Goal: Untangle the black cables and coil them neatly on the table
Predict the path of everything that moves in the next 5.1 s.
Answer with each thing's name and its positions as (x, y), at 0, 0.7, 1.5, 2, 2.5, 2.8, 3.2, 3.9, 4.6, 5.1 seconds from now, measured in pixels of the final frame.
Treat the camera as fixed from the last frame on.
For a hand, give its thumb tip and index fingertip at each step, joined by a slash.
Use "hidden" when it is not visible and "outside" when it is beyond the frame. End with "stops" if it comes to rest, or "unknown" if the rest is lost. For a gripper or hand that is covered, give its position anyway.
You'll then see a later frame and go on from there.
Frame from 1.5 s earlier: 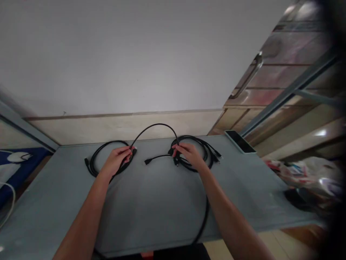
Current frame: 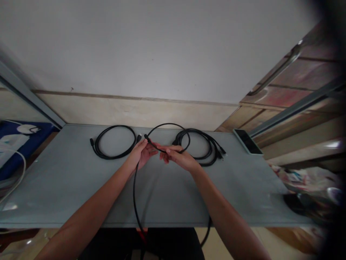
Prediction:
black cable: (167, 144) (165, 169) (162, 183) (160, 173) (157, 185) (156, 168) (152, 174) (159, 160) (155, 176) (160, 156)
left hand: (149, 140)/(153, 143) (147, 140)/(148, 148) (156, 150)/(153, 159) (148, 146)/(149, 151) (154, 149)/(153, 155) (146, 143)/(147, 147) (148, 147)/(145, 151) (147, 144)/(147, 147) (150, 148)/(149, 153) (145, 142)/(147, 145)
right hand: (166, 151)/(158, 149) (183, 135)/(181, 140) (158, 155)/(156, 154) (172, 143)/(172, 147) (159, 152)/(158, 156) (177, 137)/(177, 141) (164, 148)/(163, 150) (187, 134)/(183, 139) (161, 151)/(157, 147) (183, 136)/(181, 138)

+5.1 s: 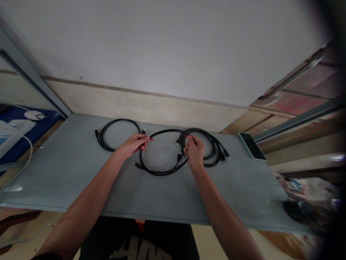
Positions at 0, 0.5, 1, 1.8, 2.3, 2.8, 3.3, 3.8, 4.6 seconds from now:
black cable: (164, 152) (169, 142) (156, 132) (162, 134) (159, 136) (155, 138) (152, 140) (146, 145) (120, 134)
left hand: (151, 138)/(152, 140) (143, 127)/(153, 131) (128, 121)/(135, 126) (134, 123)/(142, 125) (134, 123)/(140, 126) (141, 128)/(141, 124) (138, 126)/(137, 122) (136, 129)/(136, 128) (109, 120)/(110, 120)

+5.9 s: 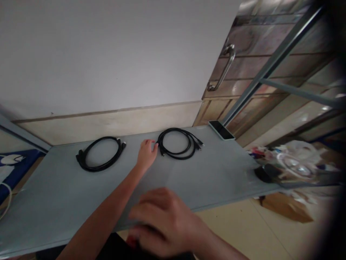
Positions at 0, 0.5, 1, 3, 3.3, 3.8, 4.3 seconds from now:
black cable: (178, 144) (180, 144) (165, 140) (152, 178) (151, 180) (165, 174) (165, 170)
left hand: (157, 145)/(155, 143) (166, 136)/(164, 135) (148, 134)/(150, 137) (133, 164)/(135, 164) (130, 173)/(134, 172) (96, 205)/(101, 208) (96, 195)/(104, 193)
right hand: (145, 213)/(139, 212) (182, 184)/(179, 180) (181, 181)/(179, 180) (155, 159)/(150, 152) (154, 161)/(151, 162) (173, 160)/(172, 162) (178, 155)/(177, 154)

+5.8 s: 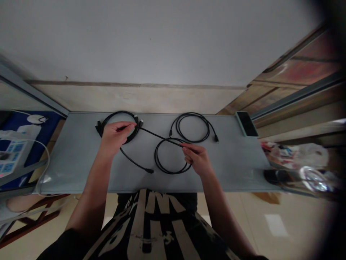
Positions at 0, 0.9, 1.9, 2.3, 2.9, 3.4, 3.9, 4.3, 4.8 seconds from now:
black cable: (169, 152) (173, 152) (169, 147) (168, 142) (166, 137) (161, 135) (159, 121) (164, 122) (165, 146)
left hand: (134, 126)/(135, 124) (115, 148)/(118, 146) (155, 132)/(158, 126) (128, 127)/(131, 129) (113, 132)/(114, 133) (102, 132)/(104, 134) (119, 141)/(122, 142) (136, 129)/(129, 115) (152, 137)/(154, 127)
right hand: (183, 149)/(180, 145) (201, 150)/(199, 145) (180, 129)/(176, 125) (186, 139)/(185, 136) (193, 140)/(193, 139) (206, 144)/(201, 139) (195, 133)/(192, 132) (193, 135)/(189, 136) (182, 146)/(177, 148)

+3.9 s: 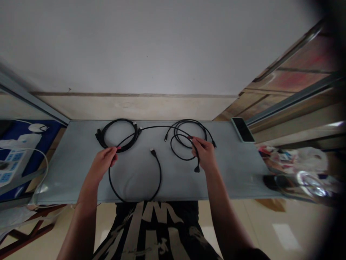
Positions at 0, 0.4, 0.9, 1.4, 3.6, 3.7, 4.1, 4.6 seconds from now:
black cable: (157, 128) (162, 129) (164, 152) (157, 145) (141, 154) (141, 157) (137, 135) (137, 126)
left hand: (118, 148)/(121, 149) (135, 136)/(129, 123) (150, 144)/(152, 134) (139, 142)/(140, 141) (75, 152)/(73, 155) (79, 152)/(77, 154) (108, 155)/(102, 150) (159, 166)/(158, 160)
right hand: (192, 139)/(190, 138) (190, 142)/(186, 142) (179, 152)/(175, 155) (186, 153)/(180, 152) (233, 163)/(231, 162) (230, 165)/(229, 164) (227, 156)/(223, 154) (217, 155)/(217, 150)

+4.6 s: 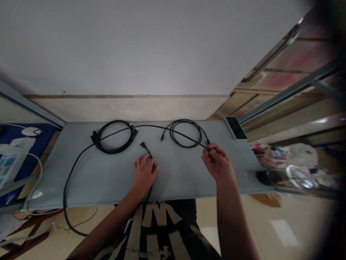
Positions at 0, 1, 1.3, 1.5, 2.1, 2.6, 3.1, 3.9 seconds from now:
black cable: (132, 126) (133, 124) (132, 120) (133, 120) (129, 140) (141, 135) (140, 117) (128, 120)
left hand: (155, 166)/(154, 160) (166, 181)/(177, 180) (176, 163)/(175, 151) (187, 158)/(184, 152) (183, 189)/(179, 165) (139, 137)/(142, 134) (140, 119)/(142, 118) (116, 128)/(115, 123)
right hand: (209, 152)/(210, 148) (186, 156)/(185, 158) (179, 159)/(180, 164) (183, 161)/(182, 165) (208, 155)/(205, 159) (210, 159)/(206, 164) (202, 161)/(202, 167) (203, 161)/(201, 169)

